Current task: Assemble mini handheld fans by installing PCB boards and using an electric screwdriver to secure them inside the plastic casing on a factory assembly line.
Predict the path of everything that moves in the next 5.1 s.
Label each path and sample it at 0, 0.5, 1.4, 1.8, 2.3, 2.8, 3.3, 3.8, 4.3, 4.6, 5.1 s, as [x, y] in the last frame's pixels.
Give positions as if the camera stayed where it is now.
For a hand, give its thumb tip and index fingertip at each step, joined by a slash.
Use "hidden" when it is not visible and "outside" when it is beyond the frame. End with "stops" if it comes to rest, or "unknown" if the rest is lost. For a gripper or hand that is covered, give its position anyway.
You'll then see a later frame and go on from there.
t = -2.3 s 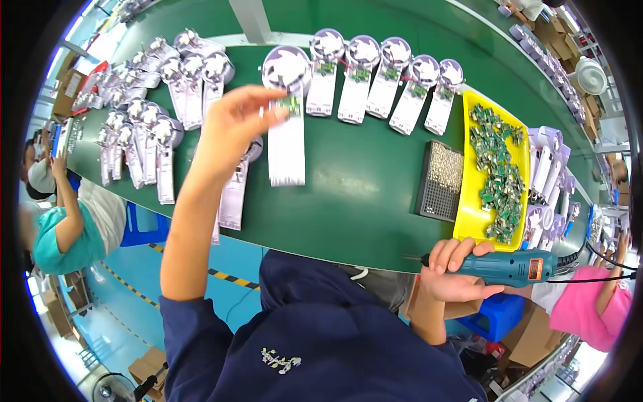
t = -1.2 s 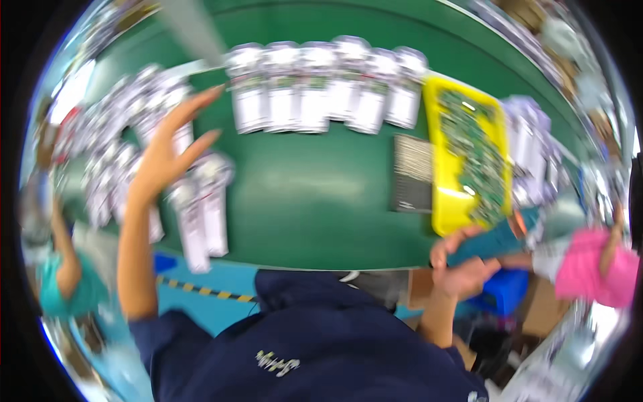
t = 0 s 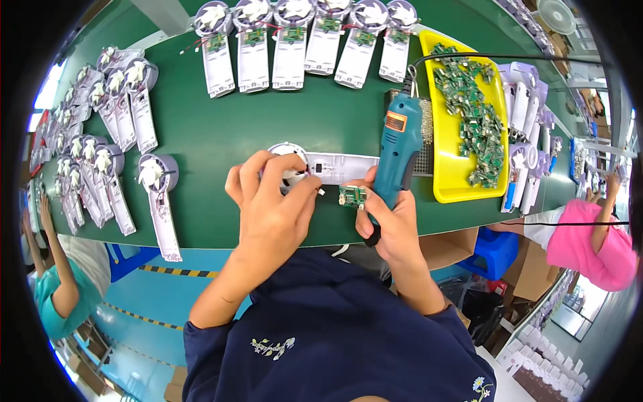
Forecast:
teal electric screwdriver: [396, 156] [396, 158] [383, 145] [362, 138] [389, 146] [370, 147] [371, 146] [364, 145] [364, 142] [365, 139] [362, 136]
small green circuit board: [353, 196] [357, 206] [338, 188] [327, 190] [340, 186] [329, 189] [324, 189] [321, 187] stops
lilac mini fan casing: [320, 167] [300, 171] [321, 182] [324, 185] [326, 186] [327, 187] [325, 186] [321, 184] stops
left hand: [304, 191]/[312, 182] [268, 185]/[269, 176] [303, 175]/[304, 167] [306, 178]/[306, 168] [309, 181]/[306, 172] [310, 180]/[306, 171] [311, 183]/[305, 172] [307, 180]/[301, 174] [305, 180]/[297, 178] [306, 181]/[299, 178] [310, 194]/[320, 174]
right hand: [364, 191]/[364, 175] [368, 201]/[367, 177] [347, 190]/[359, 164] [335, 186]/[347, 165] [347, 186]/[366, 167] [337, 187]/[359, 169] [330, 186]/[353, 172] [324, 187]/[347, 175] [324, 186]/[346, 174] [327, 185]/[345, 171] [328, 181]/[344, 167]

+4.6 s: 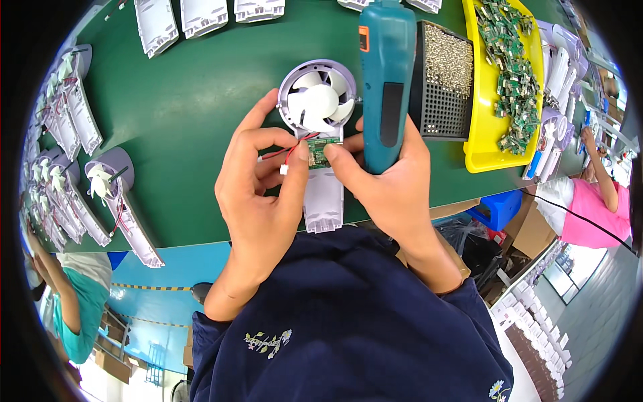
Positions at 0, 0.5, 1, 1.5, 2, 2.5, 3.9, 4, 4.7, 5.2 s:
teal electric screwdriver: [386, 85] [381, 81] [584, 216] [561, 205] [561, 207] [563, 219] [543, 256] [545, 252] [557, 237] [565, 224]
small green circuit board: [323, 152] [321, 150] [371, 131] [386, 128] [388, 130] [385, 129] [396, 131] [398, 131] stops
lilac mini fan casing: [321, 144] [321, 142] [368, 125] [383, 123] [384, 124] [384, 123] [392, 126] stops
left hand: [302, 147]/[292, 143] [309, 161]/[321, 135] [353, 141]/[367, 116] [371, 138]/[385, 114] [369, 140]/[384, 115] [366, 138]/[377, 111] [377, 140]/[398, 115] [378, 141]/[398, 114] [388, 138]/[392, 121] [388, 139]/[391, 122]
right hand: [333, 150]/[356, 128] [333, 144]/[354, 122] [572, 274]/[595, 186] [558, 258]/[562, 170] [557, 260]/[561, 172] [553, 267]/[558, 174] [533, 311]/[552, 217] [535, 310]/[556, 215] [549, 302]/[578, 205] [562, 292]/[581, 192]

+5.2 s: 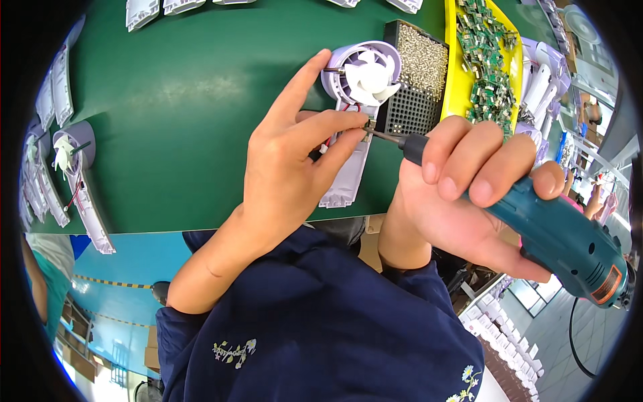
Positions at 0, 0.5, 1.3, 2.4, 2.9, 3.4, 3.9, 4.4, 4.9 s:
teal electric screwdriver: [543, 223] [547, 203] [547, 149] [530, 245] [505, 272] [512, 263] [528, 144] [466, 82] [448, 95]
small green circuit board: [365, 129] [363, 126] [359, 121] [354, 123] [358, 126] [357, 123] [355, 127] [337, 129] [306, 149]
lilac mini fan casing: [355, 123] [353, 126] [353, 122] [352, 120] [354, 122] [354, 120] [351, 126] [336, 127] [305, 142]
left hand: [349, 134]/[354, 117] [355, 137]/[351, 120] [360, 140]/[352, 127] [338, 137]/[345, 123] [335, 135]/[347, 121] [340, 130]/[351, 109] [342, 133]/[349, 106] [317, 122]/[323, 102] [275, 146]/[279, 126]
right hand: [538, 298]/[562, 182] [549, 278]/[563, 154] [572, 211]/[557, 108] [519, 310]/[538, 208] [485, 328]/[492, 226] [489, 324]/[490, 222] [557, 168]/[523, 125] [470, 128]/[484, 120] [330, 176]/[303, 148]

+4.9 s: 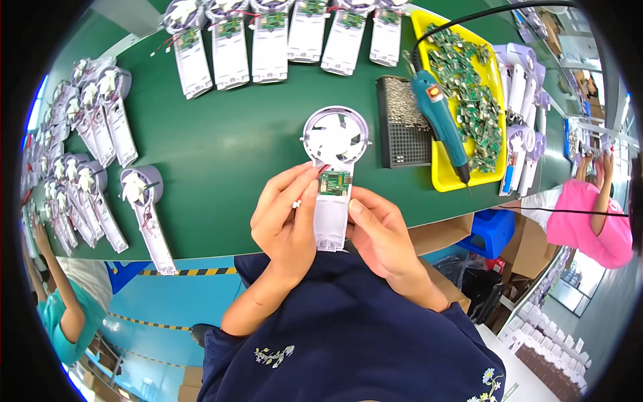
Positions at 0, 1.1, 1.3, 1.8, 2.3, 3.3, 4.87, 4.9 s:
small green circuit board: [335, 183] [233, 120] [235, 118] [246, 119] [259, 119] outside outside outside
lilac mini fan casing: [347, 30] [347, 30] [352, 30] [337, 27] [349, 15] outside stops
lilac mini fan casing: [388, 25] [388, 25] [389, 25] [374, 22] [375, 9] outside stops
lilac mini fan casing: [334, 178] [219, 117] [221, 114] [222, 123] [240, 125] outside outside outside
left hand: [313, 183]/[314, 168] [210, 128]/[211, 111] [212, 125]/[215, 109] [230, 123]/[230, 113] [241, 124]/[242, 113] outside [335, 29]/[352, 23] [323, 38]/[343, 31]
right hand: [355, 201]/[333, 184] [335, 30]/[388, 7] [332, 45]/[375, 14] [343, 56]/[352, 30] [363, 33]/[358, 13] outside outside outside

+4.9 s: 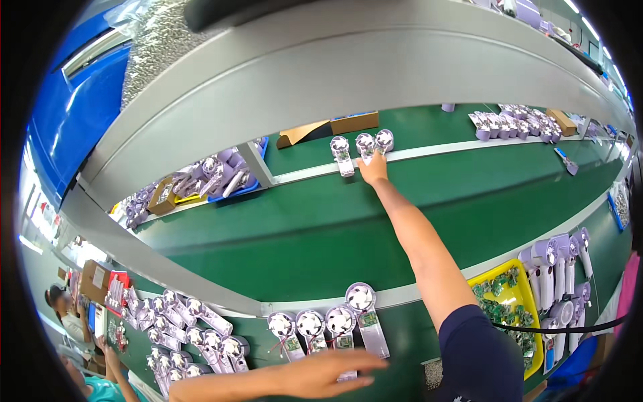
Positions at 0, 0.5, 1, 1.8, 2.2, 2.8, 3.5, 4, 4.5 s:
lilac mini fan casing: [287, 336] [287, 336] [287, 336] [287, 336] [286, 325] [286, 321] [285, 295] [289, 236] [304, 165]
lilac mini fan casing: [313, 334] [313, 334] [313, 334] [313, 334] [312, 328] [310, 324] [309, 300] [311, 240] [322, 161]
lilac mini fan casing: [344, 338] [344, 338] [344, 338] [347, 336] [348, 332] [349, 327] [377, 239] [414, 165] [406, 145]
lilac mini fan casing: [368, 320] [368, 320] [368, 320] [368, 320] [361, 314] [362, 311] [400, 231] [433, 165] [421, 143]
right hand: [359, 158]/[373, 150] [347, 184]/[367, 171] [340, 333]/[361, 291] [350, 347]/[353, 322] [367, 343]/[358, 325] [375, 334]/[360, 321] [391, 260]/[388, 238] [414, 181]/[417, 164] [402, 152]/[403, 137]

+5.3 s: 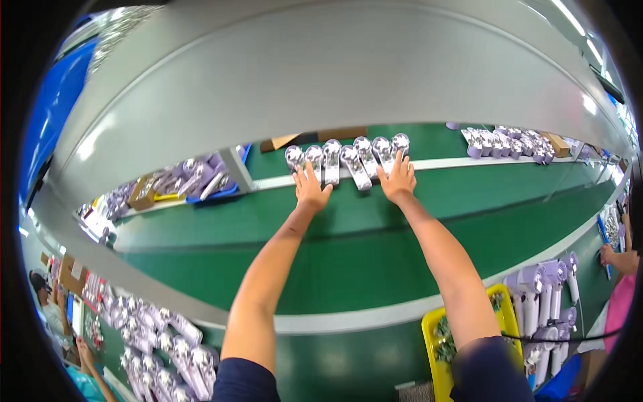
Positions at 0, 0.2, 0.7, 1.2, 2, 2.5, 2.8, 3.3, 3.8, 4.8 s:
lilac mini fan casing: outside outside outside [251, 392] outside outside outside outside outside outside
lilac mini fan casing: [209, 366] [209, 366] [209, 366] [206, 359] [257, 401] outside outside outside outside outside
lilac mini fan casing: [192, 359] [192, 359] [192, 359] [188, 352] [232, 379] outside outside outside stops
lilac mini fan casing: [176, 351] [176, 351] [176, 351] [176, 351] [207, 379] outside stops
lilac mini fan casing: [181, 307] [181, 307] [181, 307] [181, 307] [181, 307] [181, 307] [189, 295] [248, 351] outside outside
left hand: [329, 190]/[306, 162] [335, 234]/[321, 206] outside [230, 369]/[203, 352] [247, 370]/[220, 352] outside outside outside outside outside
right hand: [374, 170]/[398, 153] [368, 183]/[387, 169] outside/[243, 391] [258, 369]/[252, 349] [261, 382]/[258, 360] [195, 343]/[185, 311] [200, 309]/[188, 284] [270, 365]/[256, 350] outside [471, 388]/[479, 373]

